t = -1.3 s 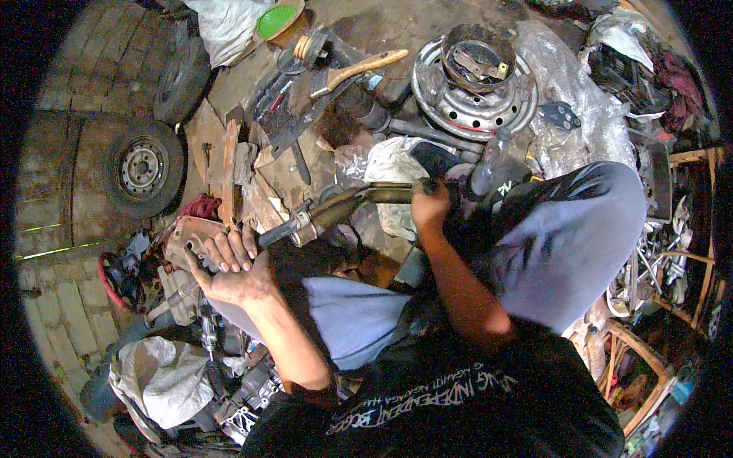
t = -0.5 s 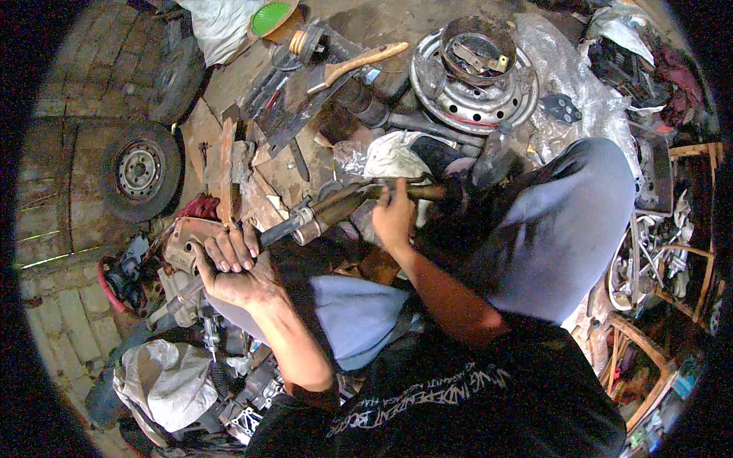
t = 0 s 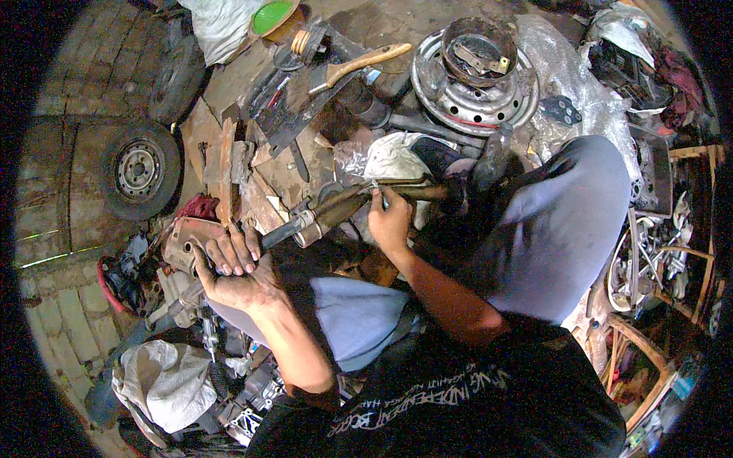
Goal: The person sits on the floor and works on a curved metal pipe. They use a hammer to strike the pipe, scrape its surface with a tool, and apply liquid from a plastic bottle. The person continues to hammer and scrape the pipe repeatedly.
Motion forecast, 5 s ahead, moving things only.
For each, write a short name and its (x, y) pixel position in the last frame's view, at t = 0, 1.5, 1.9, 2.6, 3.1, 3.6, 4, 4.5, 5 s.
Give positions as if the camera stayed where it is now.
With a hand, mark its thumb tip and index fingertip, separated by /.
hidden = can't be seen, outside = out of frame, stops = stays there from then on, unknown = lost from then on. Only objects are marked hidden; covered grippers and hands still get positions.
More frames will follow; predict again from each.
small metal scraper tool: (381, 197) (377, 195) (365, 204) (347, 221) (369, 195) (369, 195) (352, 225) (363, 216) (420, 170)
left hand: (192, 243)/(220, 272) (194, 243)/(222, 271) (193, 246)/(222, 272) (201, 230)/(228, 259) (202, 225)/(229, 251) (198, 229)/(235, 248) (198, 227)/(236, 246) (200, 226)/(235, 243) (212, 221)/(235, 235)
right hand: (381, 189)/(382, 187) (365, 193)/(369, 196) (359, 202)/(362, 204) (339, 212)/(344, 213) (358, 194)/(360, 198) (360, 190)/(363, 191) (343, 221)/(346, 221) (352, 215)/(355, 217) (412, 164)/(411, 164)

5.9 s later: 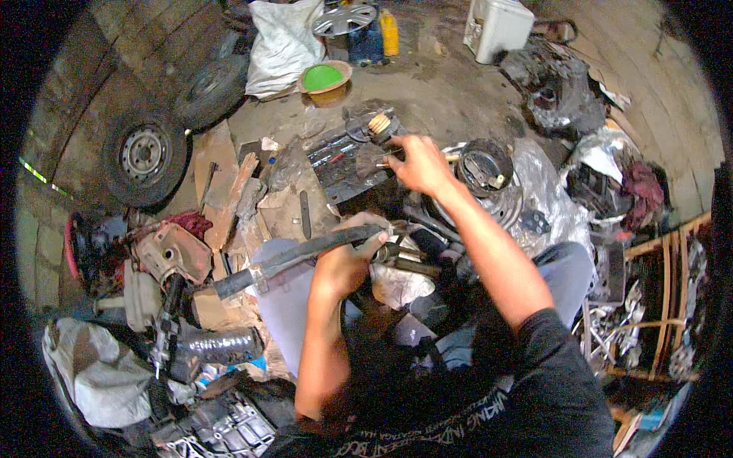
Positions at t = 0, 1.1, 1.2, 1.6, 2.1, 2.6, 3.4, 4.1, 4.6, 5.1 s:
curved metal pipe with rubber hose: (384, 247) (368, 215) (371, 210) (403, 192) (407, 179) (416, 178) (415, 174) (411, 180) (418, 181) (421, 178)
clear plastic bottle: hidden (467, 263) (466, 261) (510, 175) (469, 291) (460, 275) (480, 274) (483, 284) (483, 274) (492, 275)
left hand: (387, 236)/(383, 232) (359, 150)/(333, 159) (361, 147)/(334, 156) (392, 140)/(365, 160) (395, 158)/(381, 150) (406, 179)/(392, 162) (401, 199)/(390, 189) (404, 218)/(397, 208) (404, 194)/(394, 185) (405, 211)/(406, 200)
right hand: (390, 158)/(397, 145) (463, 243)/(492, 231) (464, 238)/(495, 227) (540, 151)/(549, 159) (435, 241)/(434, 227) (423, 227)/(420, 221) (432, 217)/(428, 228) (431, 242)/(435, 247) (439, 223)/(438, 231) (442, 229)/(442, 236)

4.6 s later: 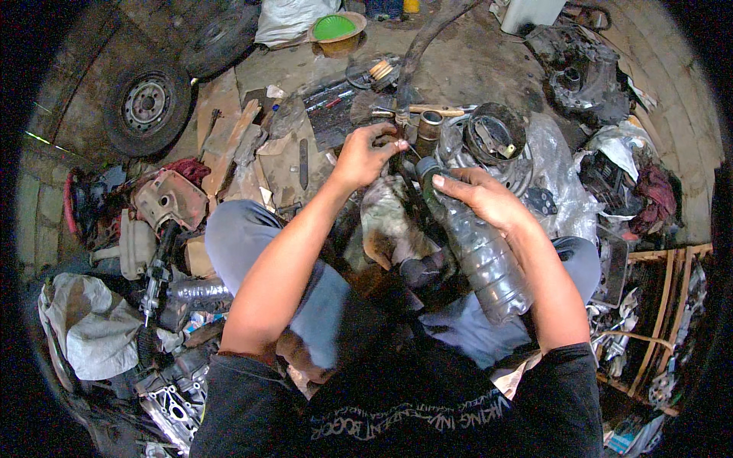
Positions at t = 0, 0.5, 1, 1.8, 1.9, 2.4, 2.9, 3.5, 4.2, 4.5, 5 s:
clear plastic bottle: (476, 243) (486, 246) (483, 246) (493, 250) (493, 252) (496, 262) (498, 265) (491, 266) (488, 249) (485, 245) (479, 241)
left hand: (405, 146)/(397, 136) (406, 165)/(409, 153) (406, 139)/(401, 143) (409, 152)/(403, 146) (410, 162)/(404, 156) (410, 175)/(404, 171) (420, 202)/(415, 191) (421, 208)/(414, 194) (406, 168)/(407, 170) (381, 136)/(392, 144) (394, 142)/(391, 141)
right hand: (437, 180)/(438, 190) (440, 187)/(442, 197) (441, 185)/(442, 193) (443, 194)/(442, 200) (443, 197)/(443, 201) (445, 218)/(451, 221) (448, 220)/(453, 221) (440, 228)/(447, 231) (447, 202)/(459, 190) (447, 202)/(460, 186) (445, 201)/(453, 181)

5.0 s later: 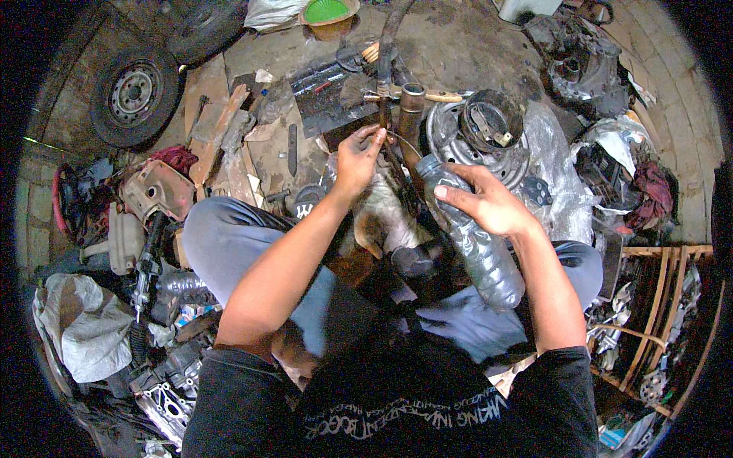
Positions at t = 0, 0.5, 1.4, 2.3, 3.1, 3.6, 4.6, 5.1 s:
curved metal pipe with rubber hose: (407, 116) (408, 116) (419, 120) (420, 118) (417, 123) (419, 122) (400, 134) (347, 178)
clear plastic bottle: (474, 235) (470, 228) (473, 230) (474, 227) (482, 231) (486, 241) (491, 258) (513, 187)
left hand: (385, 129)/(382, 127) (381, 120)/(387, 133) (391, 110)/(393, 114) (388, 108)/(390, 110) (392, 108)/(392, 113) (395, 109)/(398, 118) (404, 115)/(369, 100) (305, 118)/(315, 131)
right hand: (439, 192)/(447, 170) (436, 179)/(446, 159) (435, 155)/(463, 128) (437, 155)/(464, 127) (450, 154)/(478, 134) unknown

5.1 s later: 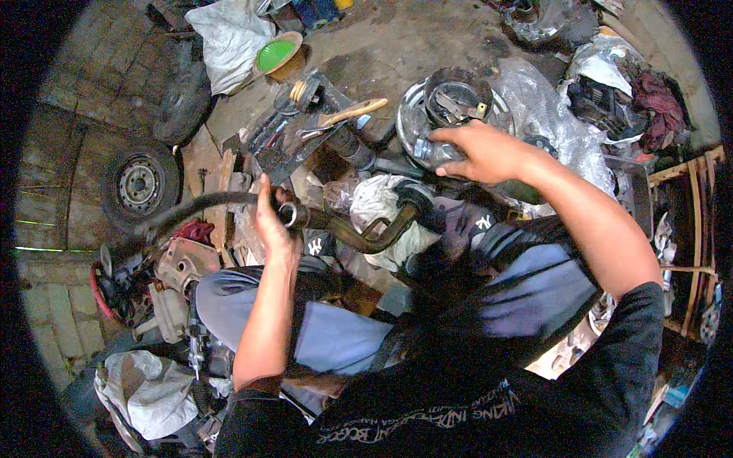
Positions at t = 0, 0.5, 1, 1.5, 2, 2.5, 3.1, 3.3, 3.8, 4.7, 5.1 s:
curved metal pipe with rubber hose: (315, 218) (274, 227) (255, 230) (248, 229) (264, 224) (282, 217) (291, 216) (296, 216) (293, 213) (263, 220) (263, 221)
clear plastic bottle: (481, 166) (477, 172) (490, 163) (451, 176) (423, 181) (420, 165) (413, 162) (443, 145) (459, 175) hidden hidden
wooden-handled brush: (338, 119) (338, 119) (338, 119) (338, 119) (338, 119) (338, 119) (338, 119) (338, 119) (338, 119) (326, 123) (313, 120)
left hand: (258, 181)/(274, 186) (196, 217)/(224, 229) (168, 228)/(199, 235) (168, 228)/(200, 232) (190, 211)/(223, 220) (221, 190)/(247, 206) (237, 182)/(253, 199) (252, 180)/(264, 197) (226, 172)/(243, 176) (175, 182)/(201, 197) (162, 202)/(203, 216)
right hand: (442, 172)/(435, 137) (441, 187)/(431, 161) (444, 194)/(444, 175) (414, 213)/(406, 186) (380, 205)/(370, 189) (353, 199)/(351, 187) (388, 190)/(372, 162) (437, 161)/(419, 118) (437, 175)/(450, 146) (358, 117)/(374, 108) (348, 88)/(355, 99)

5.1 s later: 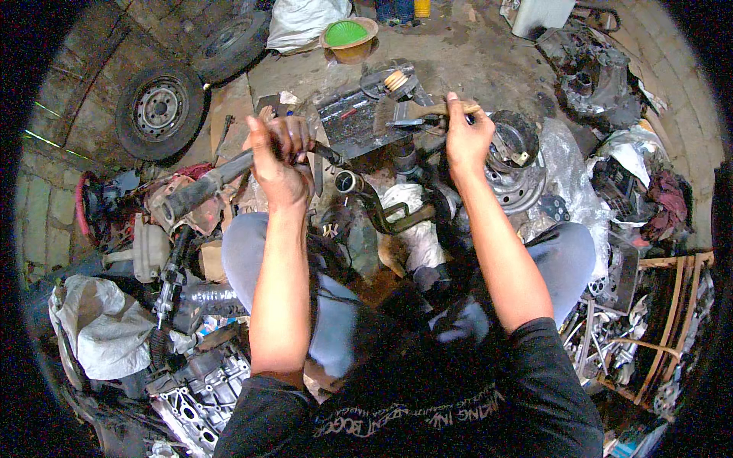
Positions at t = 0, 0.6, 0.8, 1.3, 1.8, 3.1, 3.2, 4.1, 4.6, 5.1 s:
curved metal pipe with rubber hose: (354, 185) (349, 188) (350, 190) (337, 192) (334, 204) (352, 189) (347, 190) (353, 192) (361, 190) (367, 188)
wooden-handled brush: (421, 112) (439, 170) (437, 189) (371, 222) (380, 236) (391, 234) (403, 236) (410, 237) (433, 230) (438, 227)
left hand: (246, 118)/(279, 155) (220, 135)/(255, 166) (228, 135)/(260, 159) (222, 154)/(256, 188) (204, 178)/(237, 205) (240, 131)/(267, 167) (242, 127)/(268, 161) (269, 115)/(289, 142) (274, 114)/(291, 144) (280, 112)/(295, 143)
right hand: (451, 98)/(448, 109) (454, 178)/(450, 175) (456, 201)/(451, 196) (385, 250)/(387, 239) (371, 260)/(368, 247) (396, 252)/(396, 242) (400, 247)/(399, 237) (409, 247)/(416, 237) (429, 233)/(436, 226) (431, 231)/(438, 225)

